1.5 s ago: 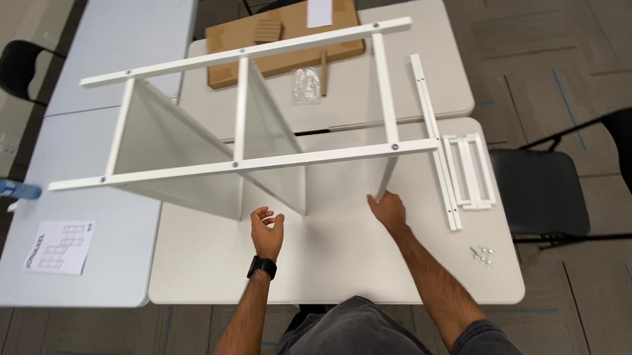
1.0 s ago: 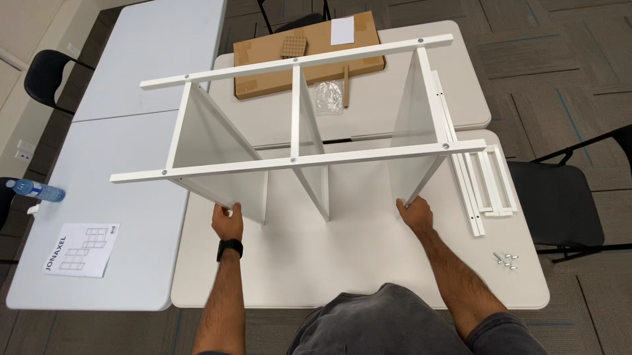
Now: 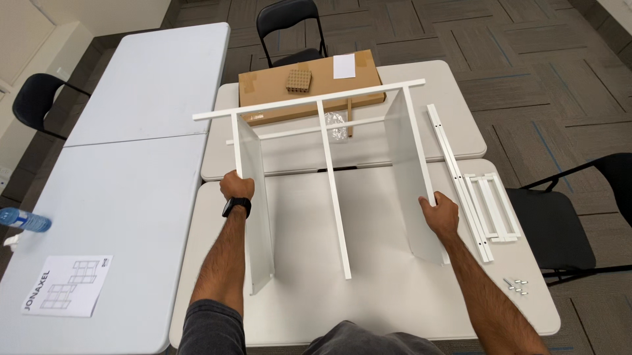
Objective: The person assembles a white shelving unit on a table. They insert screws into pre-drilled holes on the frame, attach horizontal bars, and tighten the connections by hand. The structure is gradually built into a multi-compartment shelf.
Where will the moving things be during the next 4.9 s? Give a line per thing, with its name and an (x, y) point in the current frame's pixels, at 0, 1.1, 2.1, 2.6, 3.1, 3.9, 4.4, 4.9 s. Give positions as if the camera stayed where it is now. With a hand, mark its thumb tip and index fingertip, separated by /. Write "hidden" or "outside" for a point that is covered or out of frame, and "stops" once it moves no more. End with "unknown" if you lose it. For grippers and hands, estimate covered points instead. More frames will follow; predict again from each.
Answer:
left hand: (243, 182)/(245, 180) (248, 185)/(247, 180) (239, 229)/(237, 232) (214, 120)/(206, 124) (216, 139)/(213, 141) (417, 209)/(428, 207) (416, 237)/(424, 232) (418, 246)/(425, 242)
right hand: (423, 198)/(431, 210) (431, 183)/(430, 198) (440, 221)/(448, 235) (462, 111)/(471, 115) (453, 120)/(458, 126) (491, 215)/(479, 212) (474, 258)/(478, 249) (448, 260)/(450, 253)

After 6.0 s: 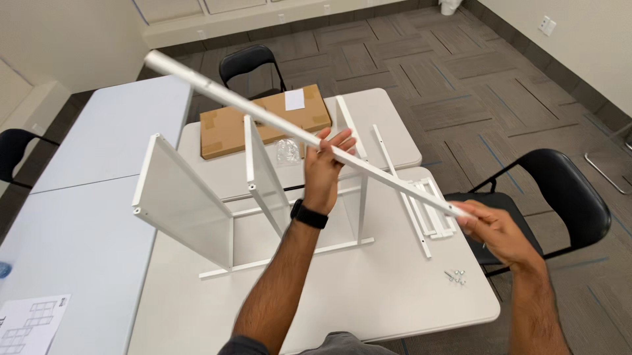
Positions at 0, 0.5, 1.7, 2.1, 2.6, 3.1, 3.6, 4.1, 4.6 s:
long white bar with holes: (321, 145) (259, 188) (247, 181) (249, 181) stops
small metal Allen key: hidden hidden hidden hidden hidden (416, 271) (428, 283) hidden hidden
left hand: (324, 140)/(329, 132) (270, 180)/(283, 171) (273, 174)/(290, 165) (273, 175)/(289, 164) (368, 231)/(370, 226) (411, 277)/(414, 290) (420, 293)/(420, 292) (403, 302)/(407, 305) (395, 306)/(400, 309)
right hand: (460, 219)/(446, 204) (413, 159)/(414, 155) (384, 153)/(386, 148) (389, 151)/(393, 140) (420, 193)/(416, 186) (416, 261)/(419, 237) (435, 271)/(433, 259) (465, 289)/(465, 276) (457, 285)/(459, 278)

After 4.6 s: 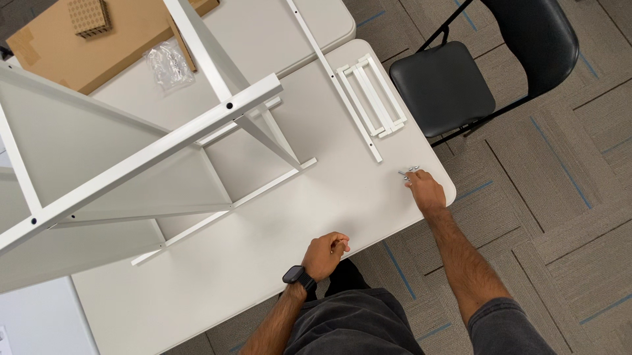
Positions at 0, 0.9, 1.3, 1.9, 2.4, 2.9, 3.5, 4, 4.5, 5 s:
silver screw: hidden (355, 198) (336, 204) (317, 220) (309, 216) (283, 204) (260, 174) (215, 95) (226, 107) (219, 101)
silver screw: hidden hidden hidden hidden hidden (277, 210) (239, 207) (118, 134) (111, 144) (103, 153)
silver screw: hidden hidden (258, 226) (271, 239) hidden hidden hidden hidden hidden hidden
small metal Allen key: hidden (316, 207) (275, 232) hidden hidden hidden hidden hidden hidden hidden
left hand: (343, 244)/(348, 243) (322, 209)/(319, 203) (279, 232)/(276, 224) (270, 245)/(273, 232) (286, 234)/(284, 234) (280, 210)/(280, 200) (221, 205)/(236, 196) (102, 124)/(108, 116) (137, 108)/(142, 111) (139, 108)/(144, 111)
right hand: (407, 185)/(407, 175) (352, 198)/(351, 194) (335, 206)/(333, 201) (315, 220)/(315, 214) (306, 217)/(307, 212) (279, 209)/(284, 204) (268, 184)/(253, 173) (201, 98)/(202, 86) (220, 111)/(218, 110) (229, 114)/(221, 118)

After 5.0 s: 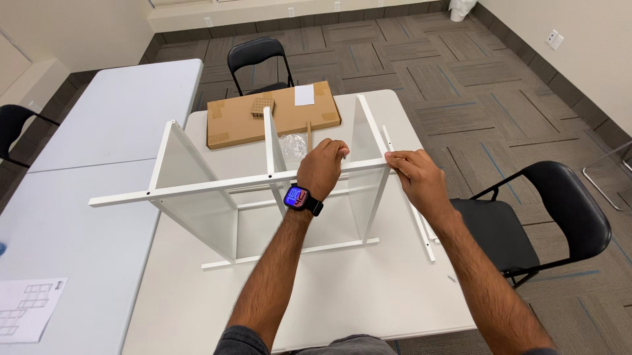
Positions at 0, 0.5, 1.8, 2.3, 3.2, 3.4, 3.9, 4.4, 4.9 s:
silver screw: (342, 156) (339, 158) (264, 177) stops
left hand: (346, 149)/(343, 152) (337, 148)/(339, 150) (246, 165)/(247, 167) (249, 166)/(250, 167) (152, 180)/(147, 177) (153, 182)/(148, 180) (157, 191)/(156, 185) (149, 192)/(150, 187) (150, 195)/(154, 188)
right hand: (393, 164)/(388, 164) (377, 161)/(377, 147) (268, 177)/(265, 177) stops

